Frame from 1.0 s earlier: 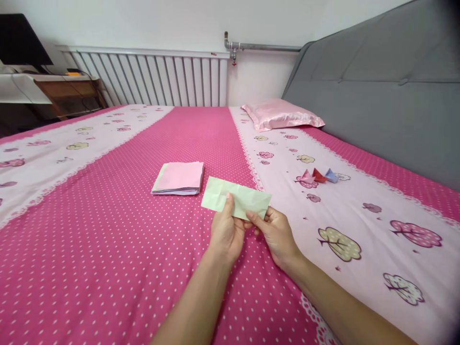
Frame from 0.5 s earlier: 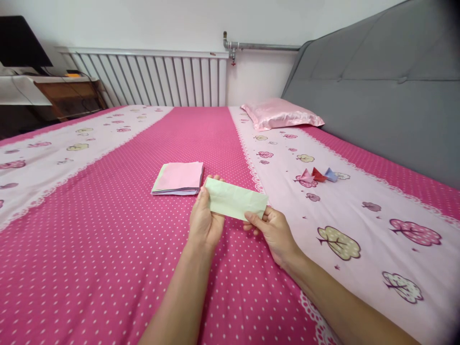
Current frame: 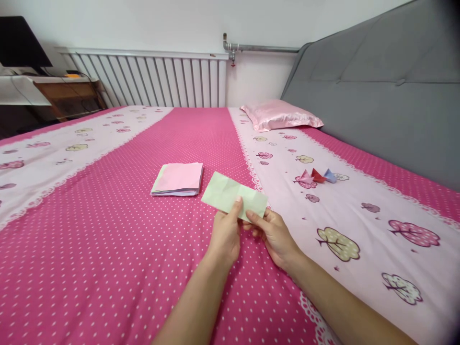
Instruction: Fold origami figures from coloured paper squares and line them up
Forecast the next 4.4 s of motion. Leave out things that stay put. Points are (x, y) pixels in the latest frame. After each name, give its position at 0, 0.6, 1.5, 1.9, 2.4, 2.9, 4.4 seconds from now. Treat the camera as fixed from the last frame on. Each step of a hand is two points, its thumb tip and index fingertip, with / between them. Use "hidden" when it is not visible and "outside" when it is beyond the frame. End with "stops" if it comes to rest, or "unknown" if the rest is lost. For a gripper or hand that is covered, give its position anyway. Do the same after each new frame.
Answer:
light green origami paper: (234, 196) (234, 203) (230, 201) (235, 200) (235, 193) (237, 198) (236, 208)
left hand: (241, 195)/(245, 195) (240, 198)/(241, 193) (231, 201)/(233, 191) (234, 200)/(241, 188) (235, 197)/(246, 190) (240, 200)/(243, 187) (241, 196)/(245, 194)
right hand: (247, 211)/(245, 210) (258, 205)/(259, 209) (258, 212)/(245, 206) (254, 214)/(245, 207) (255, 209)/(250, 205) (259, 210)/(251, 204) (252, 217)/(247, 204)

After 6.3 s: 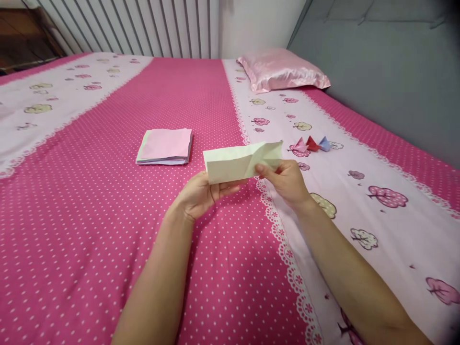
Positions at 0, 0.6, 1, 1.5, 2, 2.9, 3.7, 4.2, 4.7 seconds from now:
light green origami paper: (241, 162) (233, 166) (230, 163) (228, 160) (231, 153) (215, 166) (223, 165) (225, 160) (222, 157)
left hand: (224, 167)/(236, 161) (232, 163)/(230, 154) (218, 158)/(220, 149) (194, 155)/(207, 145) (182, 151)/(200, 140) (213, 162)/(219, 150) (218, 163)/(232, 154) (240, 175)/(245, 161) (238, 172)/(242, 160)
right hand: (257, 168)/(254, 170) (245, 174)/(243, 168) (251, 171)/(266, 159) (256, 165)/(255, 162) (259, 163)/(259, 167) (252, 185)/(229, 171) (243, 182)/(238, 175) (246, 172)/(247, 175) (245, 174)/(253, 167)

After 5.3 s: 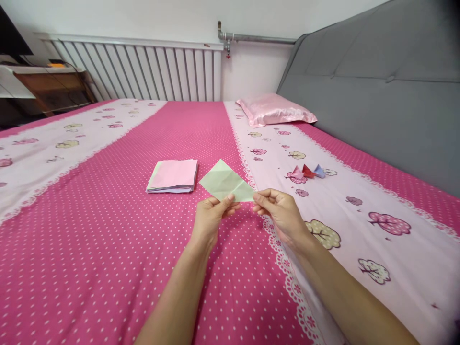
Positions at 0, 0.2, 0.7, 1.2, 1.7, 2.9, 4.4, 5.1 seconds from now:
light green origami paper: (226, 183) (227, 181) (245, 191) (252, 200) (249, 218) (242, 190) (248, 197) (240, 192)
left hand: (235, 194)/(235, 200) (233, 192)/(233, 201) (246, 202)/(245, 209) (226, 188)/(252, 206) (242, 204)/(249, 207) (238, 195)/(253, 192) (254, 206)/(255, 219) (244, 196)/(250, 202)
right hand: (254, 194)/(255, 197) (254, 193)/(255, 195) (254, 196)/(253, 194) (260, 196)/(259, 194) (257, 204)/(250, 197) (252, 198)/(252, 198) (254, 199)/(255, 206) (250, 201)/(253, 199)

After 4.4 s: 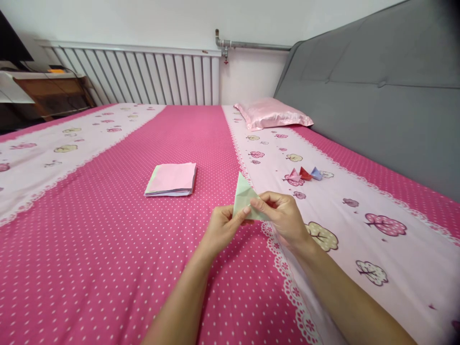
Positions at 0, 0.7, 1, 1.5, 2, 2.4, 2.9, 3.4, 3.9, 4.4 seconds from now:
light green origami paper: (246, 200) (238, 195) (229, 192) (230, 193) (224, 207) (236, 216) (240, 220) stops
left hand: (252, 209)/(253, 222) (242, 200)/(248, 205) (235, 196)/(242, 201) (228, 192)/(235, 198) (212, 191)/(218, 214) (227, 194)/(233, 218) (233, 196)/(244, 215) stops
right hand: (252, 202)/(253, 209) (248, 204)/(251, 202) (252, 201)/(253, 194) (246, 206)/(249, 195) (230, 230)/(236, 217) (247, 208)/(247, 203) (243, 210)/(246, 203) stops

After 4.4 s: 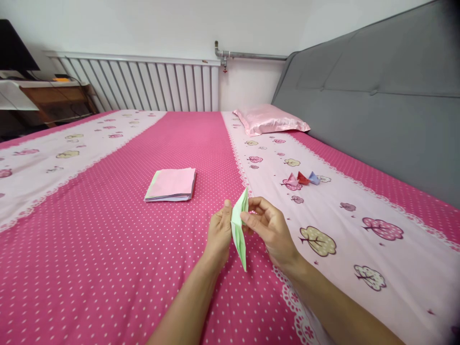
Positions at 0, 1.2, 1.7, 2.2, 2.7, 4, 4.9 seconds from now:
light green origami paper: (239, 225) (248, 227) (252, 216) (245, 212) (244, 211) (257, 219) (248, 206)
left hand: (232, 203)/(244, 219) (234, 202)/(245, 200) (252, 215)/(251, 198) (233, 211)/(238, 194) (249, 211)/(237, 193) (266, 235)/(264, 231) (245, 208)/(242, 203)
right hand: (241, 217)/(245, 209) (243, 217)/(239, 209) (255, 211)/(247, 199) (259, 216)/(240, 201) (244, 217)/(247, 184) (260, 196)/(258, 203) (249, 210)/(247, 202)

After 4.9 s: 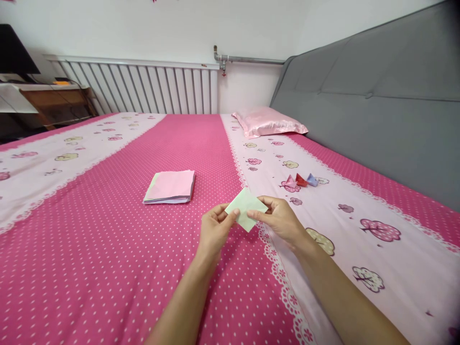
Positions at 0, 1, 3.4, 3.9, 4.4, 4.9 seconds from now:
light green origami paper: (246, 208) (239, 232) (226, 277) (222, 280) (220, 279) (222, 270)
left hand: (243, 210)/(241, 206) (241, 225)/(240, 223) (217, 267)/(222, 263) (212, 265)/(219, 263) (212, 268)/(221, 264) (224, 272)/(228, 260)
right hand: (247, 212)/(245, 204) (245, 229)/(240, 224) (253, 270)/(236, 249) (240, 293)/(224, 274) (227, 275)/(221, 272) (220, 268)/(230, 253)

